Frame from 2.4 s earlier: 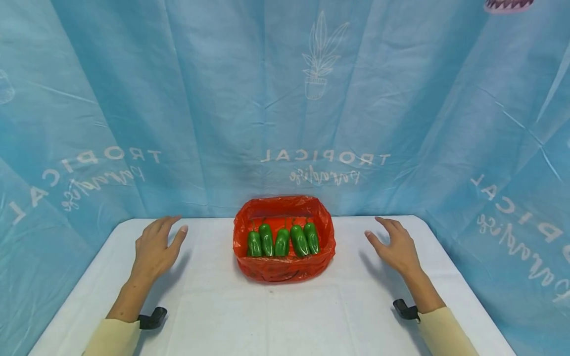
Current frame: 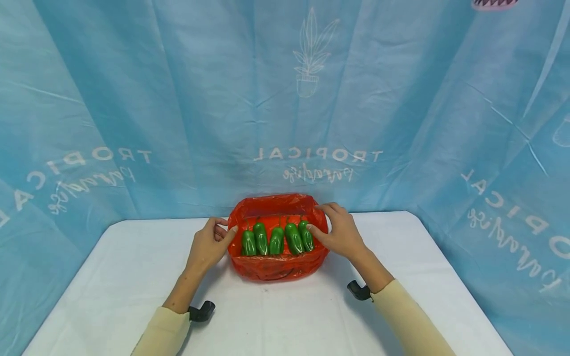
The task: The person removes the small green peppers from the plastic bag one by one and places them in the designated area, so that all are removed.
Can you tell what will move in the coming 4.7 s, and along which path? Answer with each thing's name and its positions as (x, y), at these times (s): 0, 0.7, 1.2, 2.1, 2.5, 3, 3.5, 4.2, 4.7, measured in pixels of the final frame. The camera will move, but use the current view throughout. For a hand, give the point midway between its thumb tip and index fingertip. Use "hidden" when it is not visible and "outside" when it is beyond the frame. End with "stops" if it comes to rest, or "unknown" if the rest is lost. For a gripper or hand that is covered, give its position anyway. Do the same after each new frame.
right hand: (305, 216) (297, 217) (294, 221) (294, 228) (293, 228) (293, 228) (292, 227) (291, 223) (290, 218)

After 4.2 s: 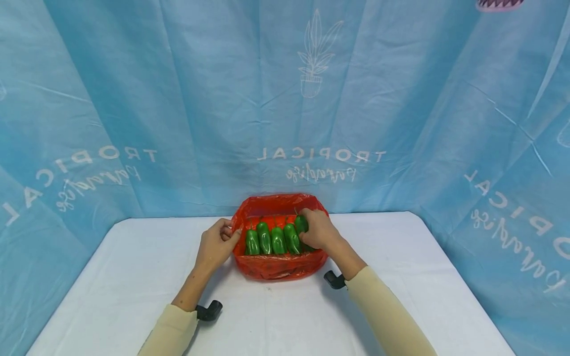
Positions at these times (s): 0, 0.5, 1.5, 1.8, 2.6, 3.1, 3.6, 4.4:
small green pepper: (303, 230) (304, 228) (310, 225) (313, 225) (330, 224) (336, 224) (340, 223) (344, 227)
right hand: (294, 222) (294, 218) (300, 212) (304, 212) (323, 211) (330, 211) (336, 211) (339, 214)

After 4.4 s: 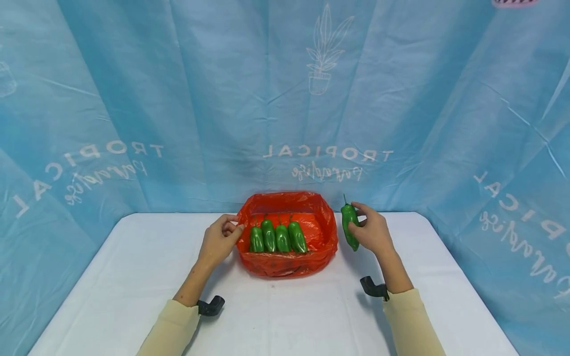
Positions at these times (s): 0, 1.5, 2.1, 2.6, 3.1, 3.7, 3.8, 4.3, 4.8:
small green pepper: (350, 226) (351, 238) stops
right hand: (344, 213) (342, 226) (341, 227) (342, 223) (336, 219) (325, 216) (322, 216) (309, 216) (299, 218)

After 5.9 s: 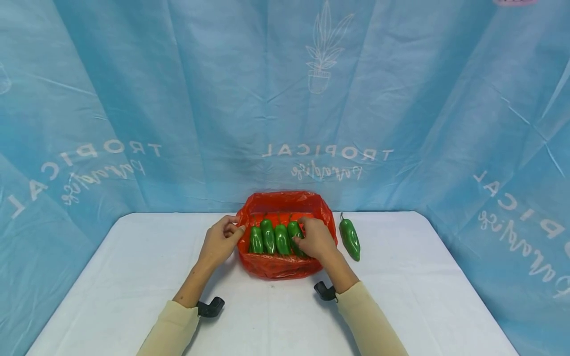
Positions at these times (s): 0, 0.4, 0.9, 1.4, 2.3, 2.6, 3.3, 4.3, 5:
small green pepper: (296, 237) (296, 237) (296, 237) (296, 237) (298, 229) (299, 227) (302, 220) (315, 219) (327, 221)
right hand: (290, 229) (289, 230) (290, 231) (291, 231) (292, 225) (293, 222) (296, 215) (309, 214) (321, 216)

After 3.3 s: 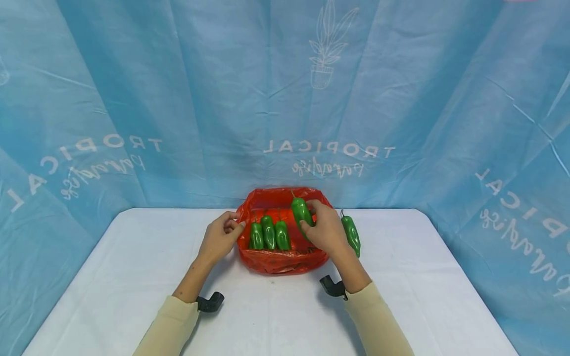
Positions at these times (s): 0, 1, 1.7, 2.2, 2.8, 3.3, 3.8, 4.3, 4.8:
small green pepper: (303, 218) (316, 216) (329, 219) (340, 222) (352, 227) (360, 228) (365, 229) (367, 232) (366, 234)
right hand: (297, 212) (310, 211) (322, 214) (333, 217) (347, 221) (355, 220) (360, 222) stops

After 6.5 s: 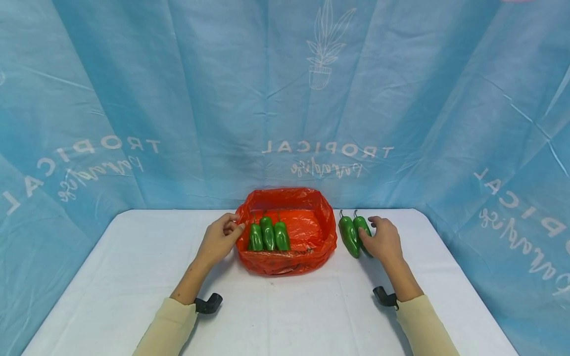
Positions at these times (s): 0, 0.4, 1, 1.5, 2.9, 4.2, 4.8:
right hand: (358, 223) (354, 221) (343, 221) (333, 222) (297, 225) (272, 235) (274, 235)

